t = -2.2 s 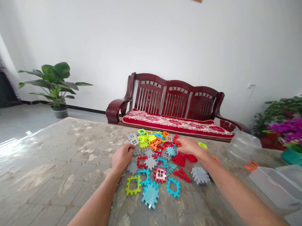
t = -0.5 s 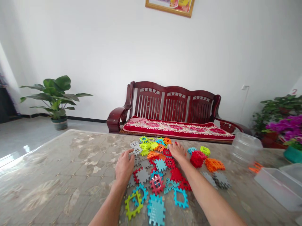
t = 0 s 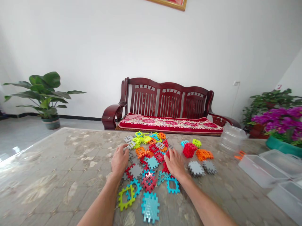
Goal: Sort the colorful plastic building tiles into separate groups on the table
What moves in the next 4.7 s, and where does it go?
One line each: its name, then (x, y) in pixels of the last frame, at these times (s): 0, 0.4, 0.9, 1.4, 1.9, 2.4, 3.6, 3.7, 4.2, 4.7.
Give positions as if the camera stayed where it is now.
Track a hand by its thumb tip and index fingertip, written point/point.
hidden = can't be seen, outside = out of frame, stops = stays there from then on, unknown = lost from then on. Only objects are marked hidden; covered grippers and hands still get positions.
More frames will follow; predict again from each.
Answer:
left hand: (126, 149)/(127, 145) (126, 148)/(127, 145) (125, 151)/(126, 147) (120, 154)/(118, 148) (121, 154)/(120, 149) (121, 155)/(121, 149) stops
right hand: (165, 154)/(168, 149) (167, 155)/(166, 149) (178, 166)/(173, 158) (213, 156)/(201, 144) (207, 158)/(195, 147) (205, 159)/(196, 151) (210, 159)/(199, 148) (211, 159)/(199, 149) (213, 156)/(204, 145) (172, 173)/(167, 158)

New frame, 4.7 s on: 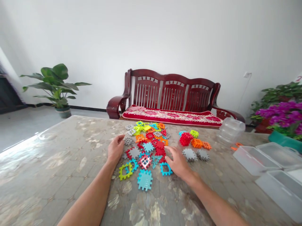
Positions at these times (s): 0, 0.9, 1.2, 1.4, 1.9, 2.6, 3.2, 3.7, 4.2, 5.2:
orange square frame tile: (162, 142) (163, 141) (166, 142) (166, 143) (163, 148) (194, 132) (197, 141) stops
right hand: (166, 157)/(163, 144) (166, 147)/(163, 140) (168, 144)/(166, 139) (167, 143)/(166, 138) (162, 153)/(160, 143) (191, 137)/(192, 126) (200, 145)/(196, 135) (195, 136)/(193, 131) (164, 140)/(158, 138) (162, 134)/(159, 133)

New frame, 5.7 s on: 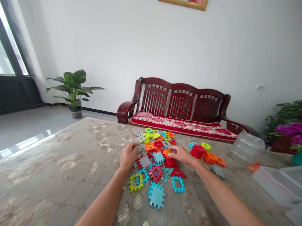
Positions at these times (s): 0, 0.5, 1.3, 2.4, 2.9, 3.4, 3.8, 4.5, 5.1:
orange square tile: (167, 153) (167, 152) (212, 153) (210, 157) stops
orange square frame tile: (150, 146) (150, 146) (150, 146) (150, 146) (149, 147) (158, 142) (164, 155) (173, 154) (216, 150)
right hand: (168, 155)/(166, 148) (167, 156)/(166, 152) (216, 159)/(208, 148) (161, 149)/(157, 145) (151, 146)/(149, 144) (162, 142)/(159, 142) (169, 161)/(163, 152) (172, 162)/(165, 147) (214, 155)/(210, 143)

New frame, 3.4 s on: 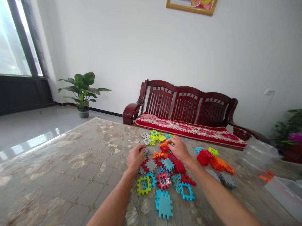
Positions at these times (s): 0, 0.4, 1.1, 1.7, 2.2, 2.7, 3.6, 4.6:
orange square frame tile: (165, 145) (171, 158) (180, 158) (225, 157) (219, 163) stops
light blue solid square tile: (165, 206) (165, 206) (165, 206) (165, 206) (165, 206) (165, 206) (164, 198) (165, 180)
red window tile: (164, 181) (164, 181) (164, 181) (164, 181) (164, 181) (164, 181) (163, 179) (166, 174)
left hand: (141, 150)/(145, 147) (141, 150)/(145, 147) (141, 150)/(144, 147) (141, 150)/(144, 147) (141, 150)/(144, 147) (144, 150)/(145, 146) (170, 215)/(167, 174) (146, 158)/(146, 153)
right hand: (169, 145)/(165, 145) (175, 165)/(170, 155) (179, 166)/(172, 151) (223, 161)/(218, 149) (223, 161)/(219, 150) (182, 182)/(177, 169) (178, 173)/(180, 161) (186, 177)/(182, 166)

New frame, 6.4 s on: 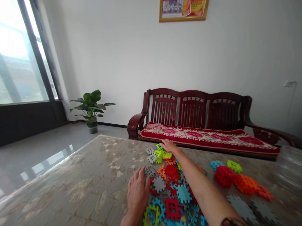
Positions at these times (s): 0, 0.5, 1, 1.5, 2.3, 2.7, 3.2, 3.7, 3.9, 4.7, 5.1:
lime green square frame tile: (151, 217) (151, 217) (151, 217) (151, 217) (148, 222) (148, 215) (150, 215) (150, 215) (150, 215) (150, 210) (167, 197)
light blue solid square tile: (178, 212) (178, 212) (178, 212) (178, 212) outside outside stops
red window tile: (172, 208) (172, 208) (172, 208) (172, 208) (177, 225) (172, 214) (168, 203) stops
light blue solid square tile: (184, 193) (184, 193) (184, 193) (184, 193) (184, 193) (184, 198) (178, 191) stops
left hand: (146, 177)/(145, 168) (151, 179)/(147, 167) (152, 180)/(149, 168) (156, 186)/(148, 166) outside/(175, 191) (174, 188)/(170, 171) (144, 185)/(141, 177) (143, 185)/(146, 180) (147, 185)/(146, 183) (149, 206)/(149, 201) (168, 197)/(160, 194)
right hand: (161, 144)/(161, 141) (161, 157)/(158, 157) (177, 160)/(176, 161) (188, 180)/(186, 173) (198, 192)/(190, 185) (204, 190)/(196, 181) (207, 186)/(197, 175) (192, 202)/(185, 194) (195, 199)/(186, 192) (197, 199)/(187, 195) (195, 200)/(189, 191)

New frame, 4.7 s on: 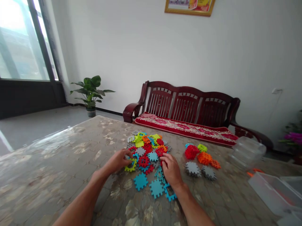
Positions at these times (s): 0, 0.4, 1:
lime green square frame tile: (131, 164) (143, 156) (152, 160)
left hand: (130, 161)/(131, 160) (143, 154)/(139, 155) (152, 161)/(146, 161)
right hand: (165, 162)/(159, 159) (163, 161)/(160, 155) (153, 167)/(150, 152)

